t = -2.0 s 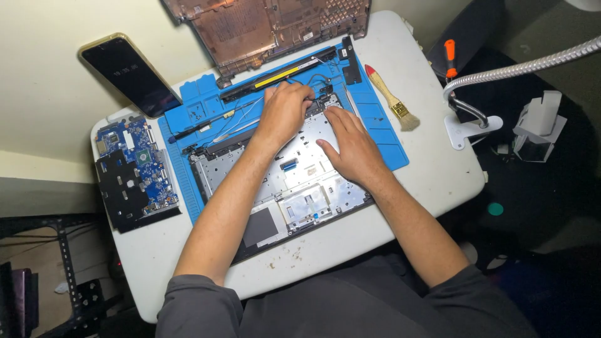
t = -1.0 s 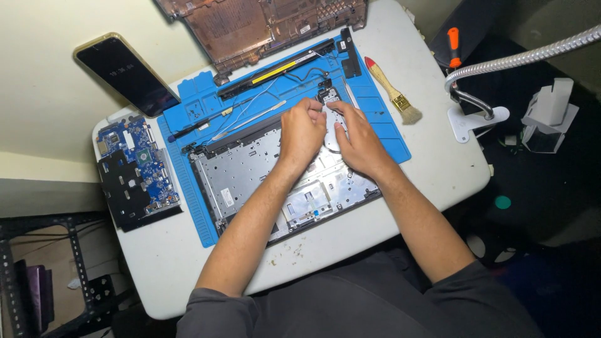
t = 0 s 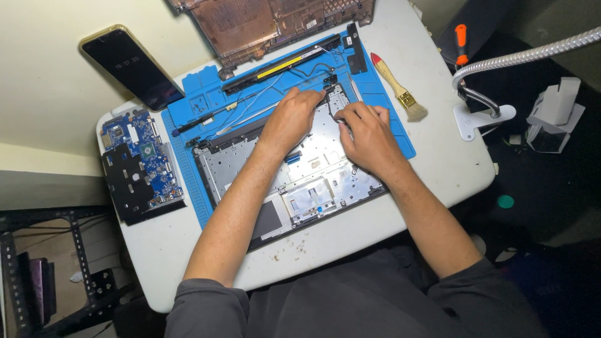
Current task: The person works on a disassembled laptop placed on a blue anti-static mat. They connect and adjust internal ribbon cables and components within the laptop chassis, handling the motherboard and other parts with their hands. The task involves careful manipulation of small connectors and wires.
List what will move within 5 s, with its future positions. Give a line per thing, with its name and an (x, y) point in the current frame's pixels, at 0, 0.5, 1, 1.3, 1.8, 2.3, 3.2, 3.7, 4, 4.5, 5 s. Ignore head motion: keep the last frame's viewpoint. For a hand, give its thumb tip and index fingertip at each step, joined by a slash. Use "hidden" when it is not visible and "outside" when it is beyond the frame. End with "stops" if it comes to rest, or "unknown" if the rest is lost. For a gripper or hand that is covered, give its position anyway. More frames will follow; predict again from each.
black display cable with connector: (331, 113) (332, 111) (324, 101) (324, 102) (325, 101) (332, 100) (330, 97) (327, 99) (328, 99) (328, 114) (318, 140)
left hand: (311, 105)/(323, 98) (314, 106)/(323, 99) (320, 109)/(323, 104) (319, 103)/(321, 96) (315, 91)/(322, 100) (321, 95)/(321, 93) (320, 90)/(323, 92) (321, 94)/(317, 93) (323, 92)/(318, 91) (327, 109)/(328, 110) (315, 106)/(321, 103)
right hand: (342, 125)/(336, 119) (332, 121)/(329, 101) (344, 110)/(327, 101) (345, 109)/(328, 104) (346, 110)/(327, 101) (346, 104)/(336, 99) (337, 96)/(336, 95) (333, 104)/(331, 102) (331, 106)/(330, 98) (329, 128)/(344, 99) (340, 111)/(331, 97)

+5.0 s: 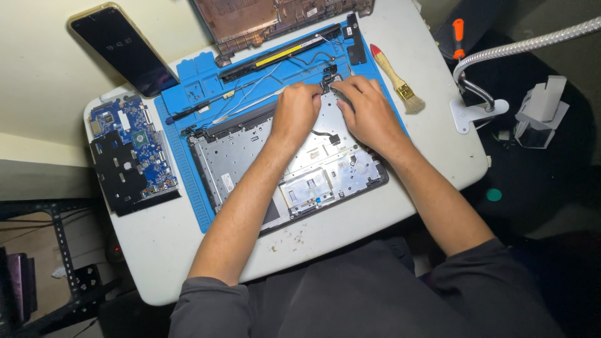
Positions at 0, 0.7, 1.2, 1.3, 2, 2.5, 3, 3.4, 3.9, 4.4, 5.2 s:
black display cable with connector: (317, 131) (318, 133) (298, 125) (297, 126) (308, 93) (311, 93) (313, 93) (312, 94) (298, 96) (296, 98) (305, 104)
left hand: (315, 96)/(321, 94) (316, 102)/(322, 98) (301, 106)/(310, 98) (303, 107)/(310, 102) (305, 92)/(309, 89) (306, 90)/(305, 93) (306, 100)/(309, 99) (308, 95)/(307, 100) (287, 95)/(290, 93) (286, 99)/(290, 97) (299, 117)/(303, 114)
right hand: (341, 102)/(333, 87) (347, 106)/(330, 93) (346, 105)/(328, 91) (346, 106)/(328, 90) (345, 106)/(327, 91) (340, 112)/(320, 94) (341, 106)/(322, 98) (341, 103)/(319, 94) (341, 102)/(317, 95) stops

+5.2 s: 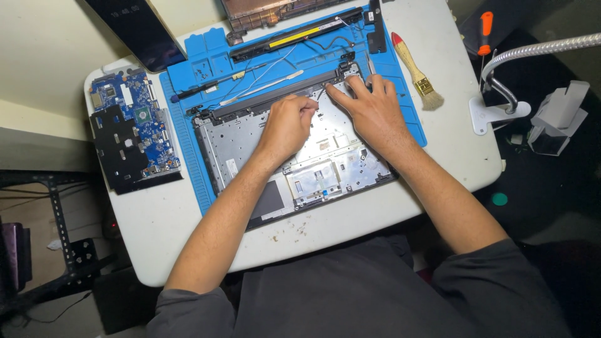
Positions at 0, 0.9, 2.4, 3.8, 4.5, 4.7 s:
black display cable with connector: (318, 98) (318, 102) (319, 116) (312, 119) stops
left hand: (312, 111)/(316, 108) (314, 128)/(323, 116) (336, 142)/(351, 142) (282, 204)/(237, 168) (260, 193)/(240, 175) (255, 195)/(242, 180)
right hand: (352, 100)/(330, 90) (350, 99)/(330, 93) (338, 111)/(321, 103) (361, 134)/(367, 104) (275, 135)/(274, 131) (240, 126)/(225, 106)

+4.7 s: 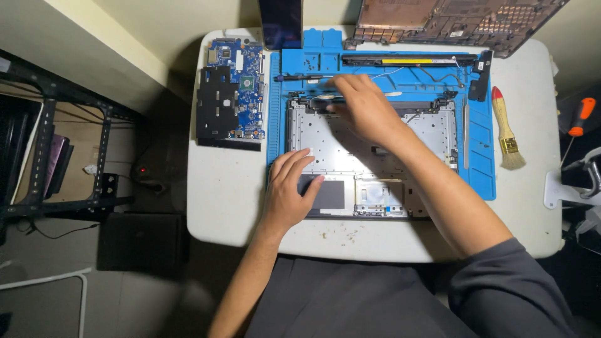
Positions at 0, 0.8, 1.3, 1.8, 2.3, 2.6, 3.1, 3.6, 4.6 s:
thin white antenna wire: (377, 76) (330, 88) (336, 116) (381, 109) (380, 114) (377, 113) (381, 112) (383, 111) (315, 112)
left hand: (324, 177)/(314, 159) (321, 177)/(317, 162) (321, 176)/(317, 161) (319, 179)/(317, 164) (301, 102)/(303, 92) (300, 100)/(300, 91) (298, 95)/(301, 92) (299, 91)/(301, 91) (298, 89)/(300, 87)
right hand: (331, 110)/(327, 88) (331, 93)/(332, 93) (345, 122)/(345, 123) (311, 97)/(308, 98) (307, 101)/(307, 101) (311, 99)/(307, 99) (311, 100)/(310, 101) (311, 109)/(313, 102) (320, 117)/(314, 111)

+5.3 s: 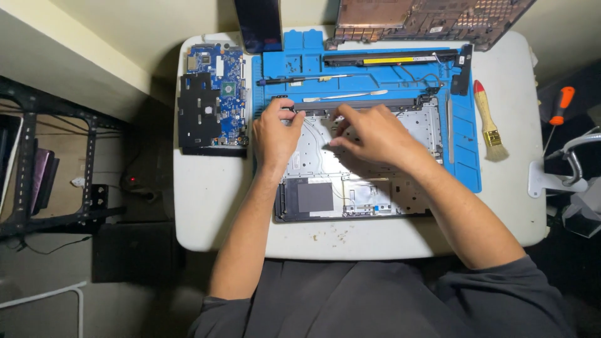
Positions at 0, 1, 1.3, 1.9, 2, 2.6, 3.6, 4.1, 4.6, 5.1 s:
thin white antenna wire: (317, 143) (304, 133) (302, 139) (291, 188) (291, 188) (284, 190) (288, 189) (300, 164) (315, 160) (302, 181)
left hand: (301, 114)/(293, 106) (301, 112)/(292, 104) (291, 117)/(292, 111) (292, 117)/(294, 111) (291, 118)/(294, 113) (289, 119)/(292, 116) (292, 114)/(296, 112) (304, 120)/(300, 114) (298, 119)/(289, 114) (287, 121)/(293, 111)
right hand: (336, 140)/(334, 120) (307, 115)/(307, 102) (310, 103)/(307, 100) (314, 103)/(302, 105) (314, 102)/(302, 105) (312, 115)/(308, 112) (310, 128)/(306, 119) (305, 105)/(309, 108) (304, 111)/(305, 114) (309, 103)/(307, 99)

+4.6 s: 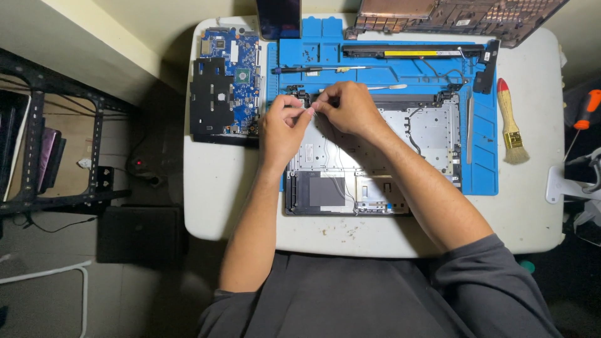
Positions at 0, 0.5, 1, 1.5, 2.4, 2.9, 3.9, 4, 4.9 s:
thin white antenna wire: (324, 155) (309, 176) (307, 174) (301, 177) stops
left hand: (310, 112)/(300, 106) (298, 113)/(304, 104) (299, 115)/(304, 107) (295, 115)/(303, 102) (300, 121)/(307, 105) (300, 121)/(306, 105) (294, 114)/(297, 106) (295, 114)/(298, 107) (291, 113)/(296, 104)
right hand: (315, 104)/(317, 108) (322, 96)/(319, 91) (328, 96)/(318, 97) (309, 92)/(311, 97) (306, 96)/(310, 92) (310, 97)/(313, 80) (317, 101)/(325, 74) (319, 99)/(326, 74) (323, 106)/(324, 89)

